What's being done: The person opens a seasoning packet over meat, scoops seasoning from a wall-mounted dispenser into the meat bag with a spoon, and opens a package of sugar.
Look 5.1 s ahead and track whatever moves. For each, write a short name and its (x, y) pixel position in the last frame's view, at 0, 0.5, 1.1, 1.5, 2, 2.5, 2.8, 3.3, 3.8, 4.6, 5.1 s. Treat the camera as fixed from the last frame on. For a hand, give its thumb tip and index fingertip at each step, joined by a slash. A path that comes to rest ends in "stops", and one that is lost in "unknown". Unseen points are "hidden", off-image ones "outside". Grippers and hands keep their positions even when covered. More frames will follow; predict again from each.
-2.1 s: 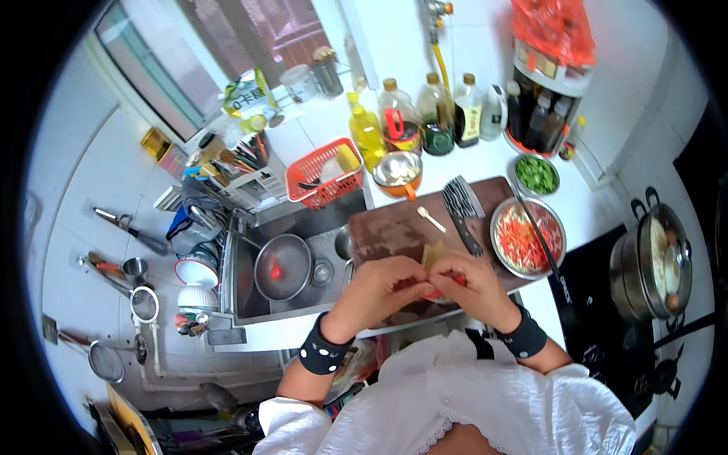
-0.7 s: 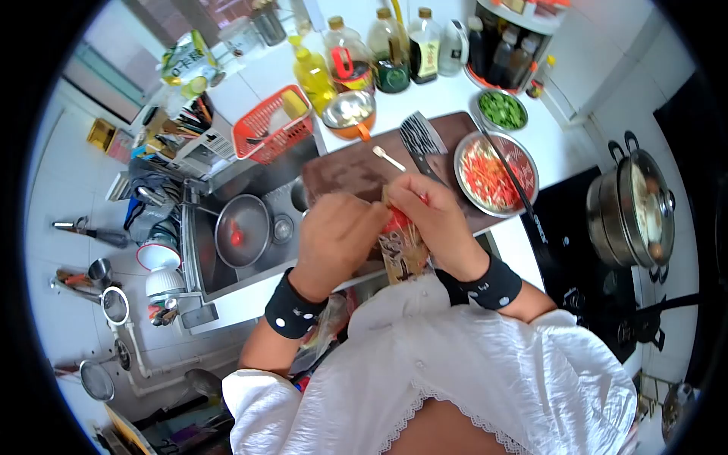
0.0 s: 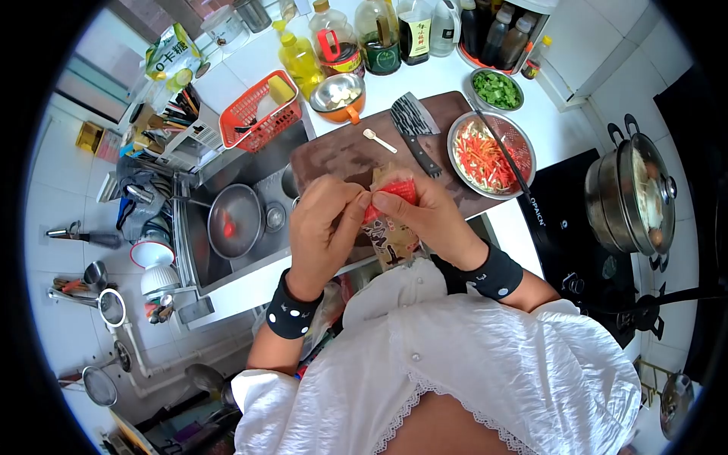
clear seasoning packet with red top: (392, 225) (388, 230) (390, 228) (398, 238) (399, 245) (403, 219) (407, 269) (406, 322) (415, 320) (448, 353) (447, 358)
left hand: (364, 199)/(360, 197) (359, 188)/(366, 194) (368, 206)/(365, 201) (382, 232)/(364, 222) (385, 214)/(367, 218) (387, 229)/(375, 205) (396, 288)/(393, 279) outside (307, 357)/(408, 414) outside outside/(524, 451)
right hand: (375, 200)/(373, 203) (377, 200)/(376, 201) (375, 201)/(372, 206) (378, 210)/(374, 220) (384, 198)/(372, 206) (392, 202)/(390, 202) (401, 258)/(407, 254) outside (456, 453)/(468, 435) outside/(531, 442) outside/(527, 438)

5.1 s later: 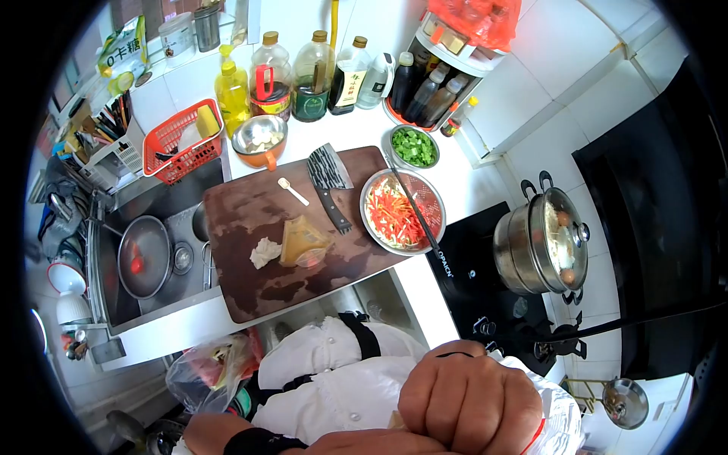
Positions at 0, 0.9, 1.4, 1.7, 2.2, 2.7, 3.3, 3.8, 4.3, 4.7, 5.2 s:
clear seasoning packet with red top: (397, 422) (333, 284) (330, 263) (322, 270) (326, 307) (322, 332) (303, 316) (271, 297) (259, 300) (261, 305) (289, 302)
left hand: outside (308, 266)/(303, 256) (303, 259)/(301, 231) (305, 264)/(309, 249) (317, 293)/(317, 276) (335, 326)/(333, 311) (295, 307)/(300, 295) (289, 317)/(264, 280) (249, 300)/(258, 286) (242, 293)/(256, 284) (275, 278)/(283, 280)
right hand: outside (331, 256)/(327, 257) (335, 234)/(324, 235) (324, 248)/(317, 243) (327, 278)/(333, 275) (313, 294)/(320, 299) (292, 283)/(305, 295) (270, 266)/(272, 283) (264, 273)/(269, 290) (266, 295)/(262, 279) (289, 277)/(290, 281)

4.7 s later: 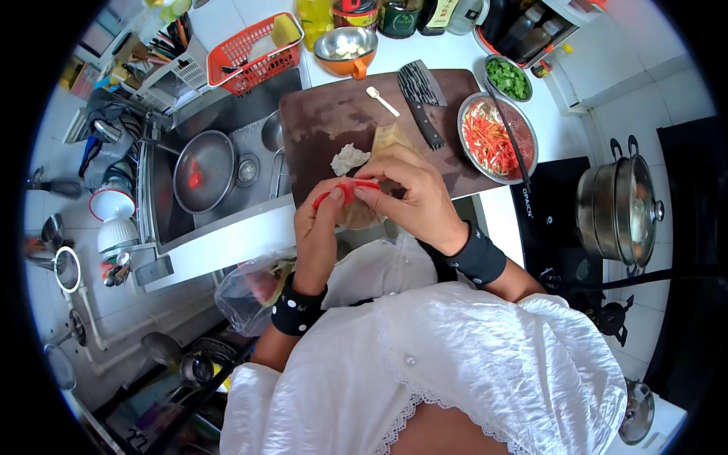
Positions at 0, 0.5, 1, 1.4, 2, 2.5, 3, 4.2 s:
clear seasoning packet with red top: (356, 205) (381, 209) (399, 192) (398, 175) (393, 175) (389, 169) (390, 168) (397, 154)
left hand: (333, 190)/(352, 181) (370, 180)/(377, 185) (396, 156)/(398, 166) (398, 138)/(401, 143) (389, 143)/(391, 152) (372, 139)/(373, 146) (376, 140)/(369, 144) (374, 124)/(382, 129)
right hand: (365, 193)/(364, 174) (387, 180)/(387, 185) (408, 162)/(408, 176) (407, 142)/(401, 148) (408, 145)/(403, 153) (411, 143)/(407, 152) (412, 142)/(407, 151) (404, 173)/(410, 138)

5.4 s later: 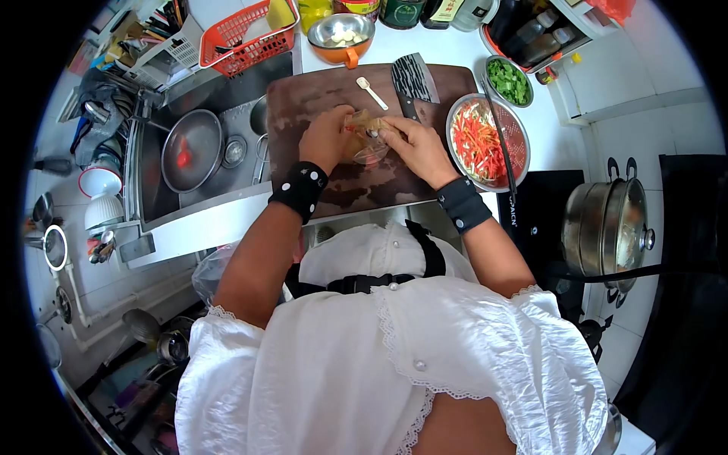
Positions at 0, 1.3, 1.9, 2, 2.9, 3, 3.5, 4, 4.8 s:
right hand: (384, 134)/(384, 122) (399, 126)/(400, 107) (404, 126)/(404, 120) (402, 125)/(404, 122) (401, 119)/(405, 117) (402, 119)/(405, 118) (403, 114)/(403, 113) (389, 126)/(387, 105) (388, 127)/(387, 114)

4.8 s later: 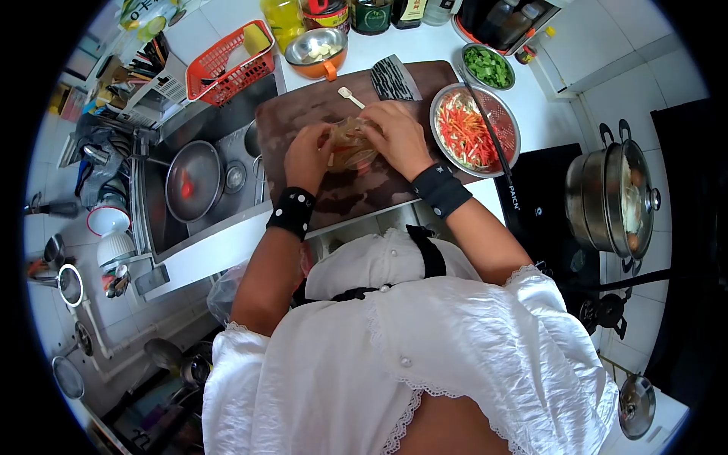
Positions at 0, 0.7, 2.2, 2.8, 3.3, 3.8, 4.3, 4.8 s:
clear seasoning packet with red top: (347, 139) (347, 135) (352, 136) (354, 137) (352, 138) (349, 137) (339, 126) (339, 128)
left hand: (330, 139)/(330, 129) (329, 150)/(326, 145) (324, 145)/(322, 141) (330, 142)/(327, 141) (325, 144)/(323, 143) (332, 146)/(329, 135) stops
right hand: (369, 129)/(365, 117) (367, 126)/(368, 113) (379, 123)/(380, 111) (389, 122)/(389, 112) (378, 123)/(380, 118) (364, 124)/(365, 116) (384, 126)/(380, 109) (365, 134)/(362, 130)

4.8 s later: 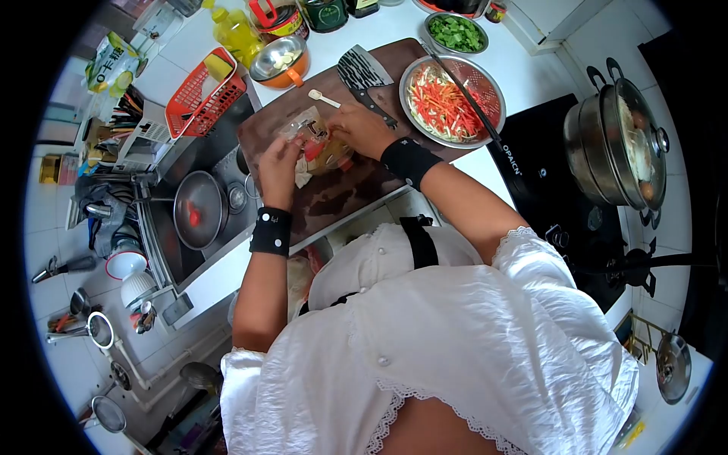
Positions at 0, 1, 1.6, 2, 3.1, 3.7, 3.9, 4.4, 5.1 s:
clear seasoning packet with red top: (308, 133) (313, 141) (310, 141) (305, 142) (314, 148) (313, 140) (313, 141) (307, 132) (307, 130)
left hand: (297, 141)/(302, 138) (300, 149)/(300, 136) (299, 148)/(298, 138) (297, 150)/(297, 138) (295, 156)/(300, 142) (295, 153)/(297, 137) (294, 151)/(296, 140) (292, 145)/(290, 134) (300, 145)/(293, 139)
right hand: (335, 132)/(331, 128) (341, 130)/(340, 129) stops

